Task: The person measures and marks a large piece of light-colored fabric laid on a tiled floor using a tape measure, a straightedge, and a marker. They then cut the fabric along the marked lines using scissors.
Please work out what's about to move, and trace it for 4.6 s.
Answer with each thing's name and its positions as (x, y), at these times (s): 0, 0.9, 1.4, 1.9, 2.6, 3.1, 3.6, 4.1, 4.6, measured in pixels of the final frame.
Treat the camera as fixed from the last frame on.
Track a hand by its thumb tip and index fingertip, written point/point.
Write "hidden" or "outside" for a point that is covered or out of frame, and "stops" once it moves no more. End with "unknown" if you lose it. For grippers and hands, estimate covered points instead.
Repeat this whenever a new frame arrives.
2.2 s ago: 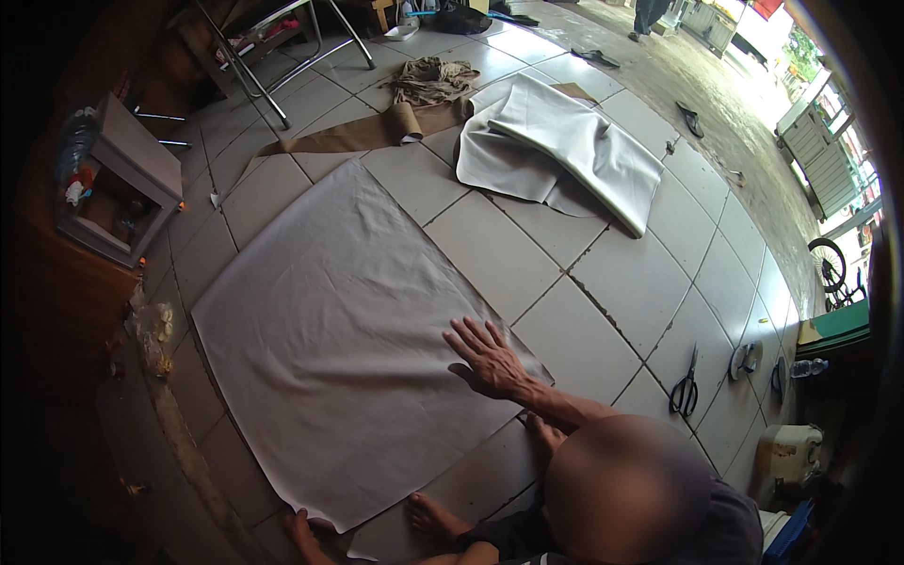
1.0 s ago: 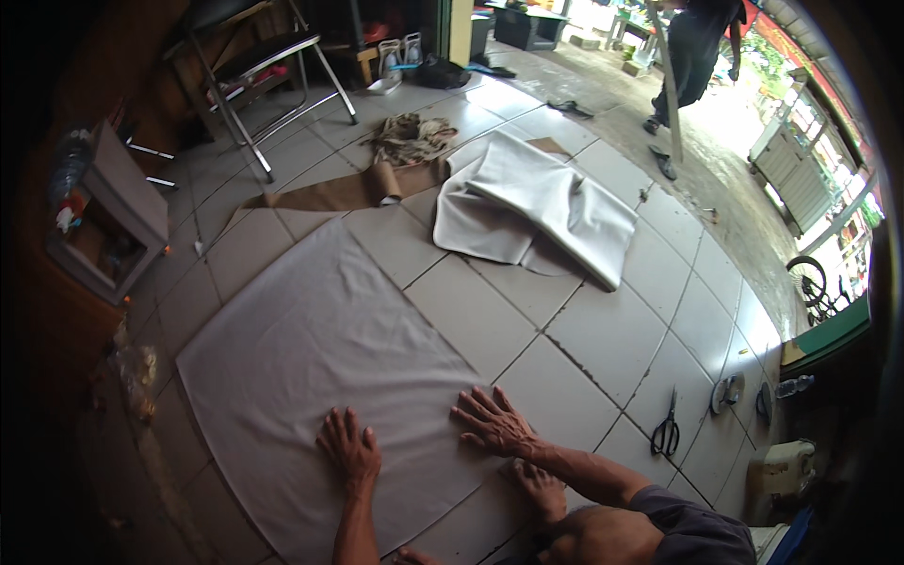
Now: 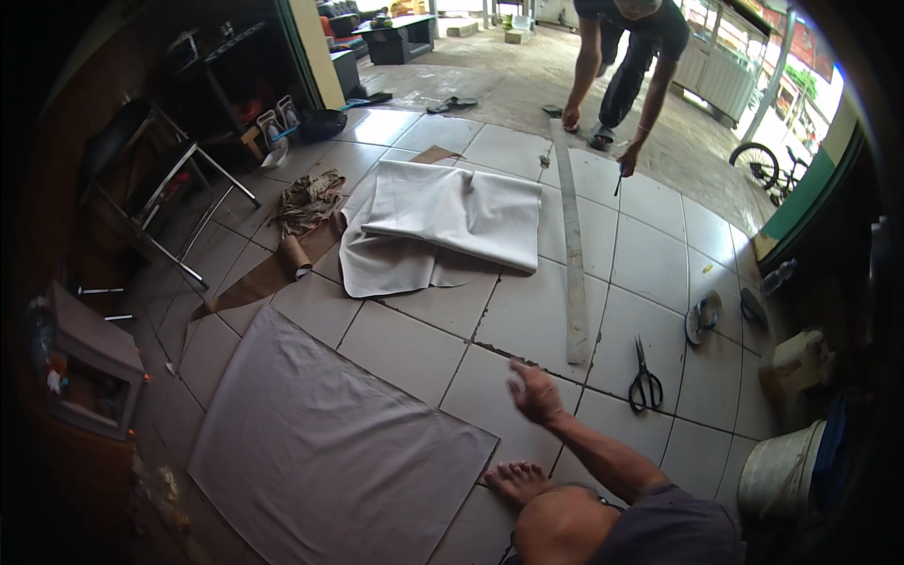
yellow tape measure with black strap: hidden (594, 300) (446, 436) (413, 494) (433, 502) (356, 543) (339, 544) (363, 506) (360, 503)
left hand: (338, 533)/(319, 527) (280, 553)/(279, 544) (385, 473)/(385, 458) (429, 496)/(418, 477) (444, 512)/(436, 496) (363, 536)/(360, 535) (343, 536)/(341, 543) (367, 496)/(361, 502) (367, 493)/(362, 498)
right hand: (511, 383)/(514, 364) (564, 280)/(575, 263) (451, 414)/(443, 416) (407, 486)/(410, 477) (432, 505)/(431, 500) (466, 397)/(472, 384) (459, 476)/(445, 449) stops

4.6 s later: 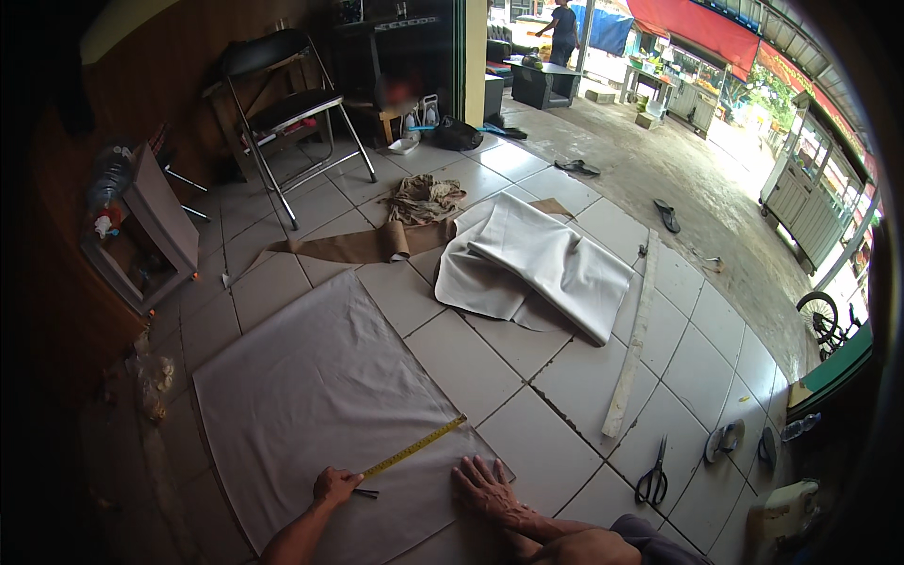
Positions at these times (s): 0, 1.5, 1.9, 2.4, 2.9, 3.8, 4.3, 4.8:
yellow tape measure with black strap: (349, 483) (318, 533) (312, 554) outside (324, 560) (414, 556) stops
long flat straightedge: (641, 328) (641, 328) (638, 327) (632, 316) (510, 275) (409, 390) (408, 356) (474, 476)
left hand: (362, 477)/(352, 480) (328, 524)/(321, 531) (318, 551)/(313, 555) outside (332, 556)/(329, 559) (433, 555)/(422, 555) stops
right hand: (457, 497)/(456, 468) (492, 466)/(495, 438) (617, 385)/(638, 375) (619, 381)/(619, 377) (516, 330)/(521, 306) (467, 400)/(449, 387) (477, 410)/(481, 390) (555, 492)/(544, 467)

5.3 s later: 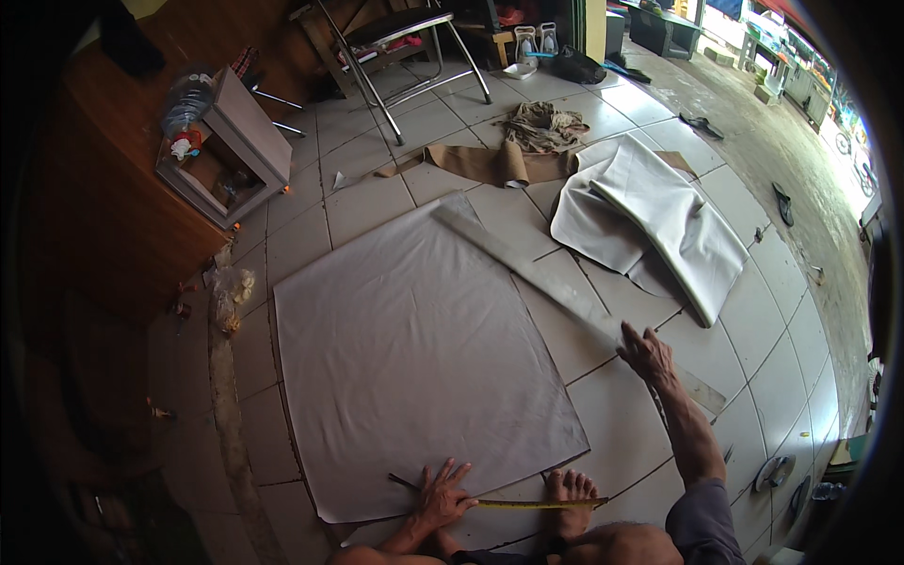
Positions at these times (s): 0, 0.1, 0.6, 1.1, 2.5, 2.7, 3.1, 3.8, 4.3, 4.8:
yellow tape measure with black strap: (456, 501) (456, 502) (460, 499) (451, 498) (422, 442) (428, 443) (436, 444) stops
long flat straightedge: (586, 314) (591, 302) (533, 411) (587, 326) (613, 305) stops
left hand: (478, 506)/(468, 500) (478, 506)/(468, 500) (481, 504)/(471, 497) (473, 502)/(463, 496) (438, 440)/(427, 438) (442, 440)/(431, 438) (450, 441)/(439, 439) stops
right hand: (620, 356)/(626, 323) (613, 350)/(623, 317) (593, 437)/(587, 409) (595, 363)/(605, 336) (587, 438)/(589, 432) (592, 433)/(595, 428) (598, 429)/(602, 424) (600, 425)/(605, 421) stops

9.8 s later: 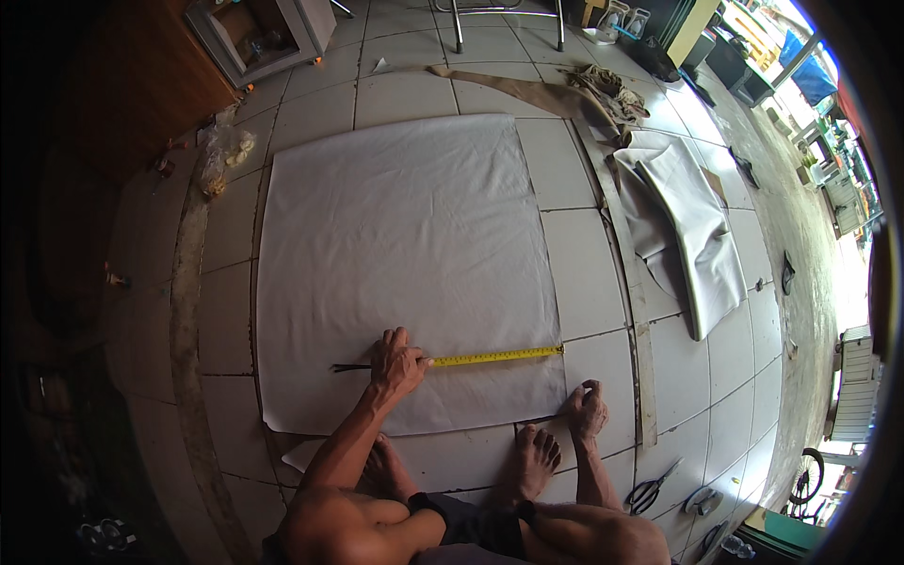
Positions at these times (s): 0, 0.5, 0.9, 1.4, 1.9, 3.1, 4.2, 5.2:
left hand: (429, 364)/(419, 356) (429, 364)/(418, 357) (429, 364)/(418, 359) (426, 362)/(414, 356) (425, 361)/(413, 354) (422, 362)/(411, 355) (420, 347)/(413, 340) (420, 348)/(413, 340)
right hand: (580, 389)/(585, 386) (580, 389)/(585, 386) (579, 389)/(584, 386) (574, 388)/(580, 385) (572, 388)/(578, 384) (571, 389)/(579, 384) (774, 289)/(766, 288) (852, 276)/(841, 281)

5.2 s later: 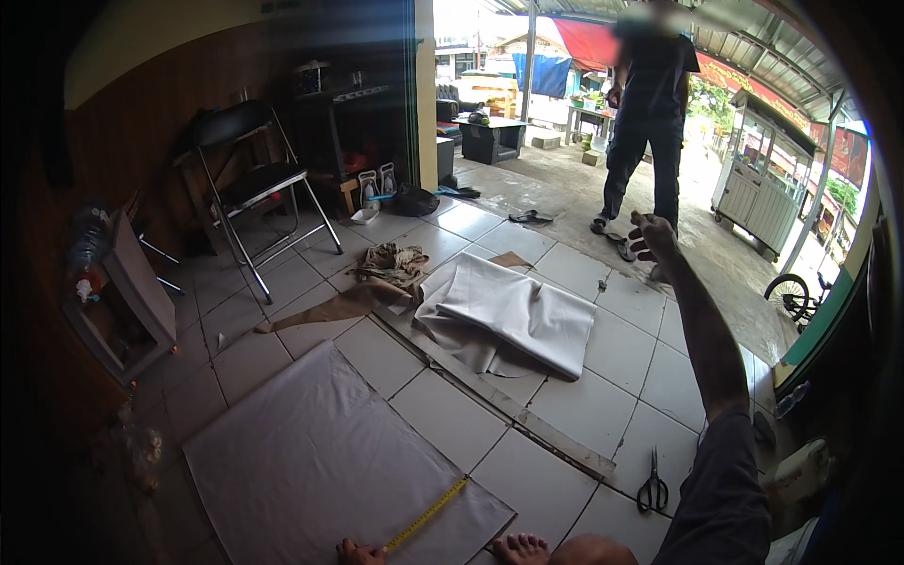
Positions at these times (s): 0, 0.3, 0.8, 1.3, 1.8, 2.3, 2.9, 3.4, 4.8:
yellow tape measure with black strap: (373, 555) (372, 555) (377, 559) (375, 561) (370, 563) (373, 562) (377, 560) (383, 558) (391, 557)
thin dark marker pen: hidden hidden hidden hidden hidden hidden (451, 457) (456, 449) (407, 528)
right hand: (634, 211)/(632, 223) (673, 166)/(667, 183) (688, 228)/(682, 227) (639, 296)/(636, 304) (607, 382)/(607, 386) (608, 392)/(615, 386) (494, 474)/(470, 464) (463, 450)/(457, 451) (403, 531)/(405, 527)

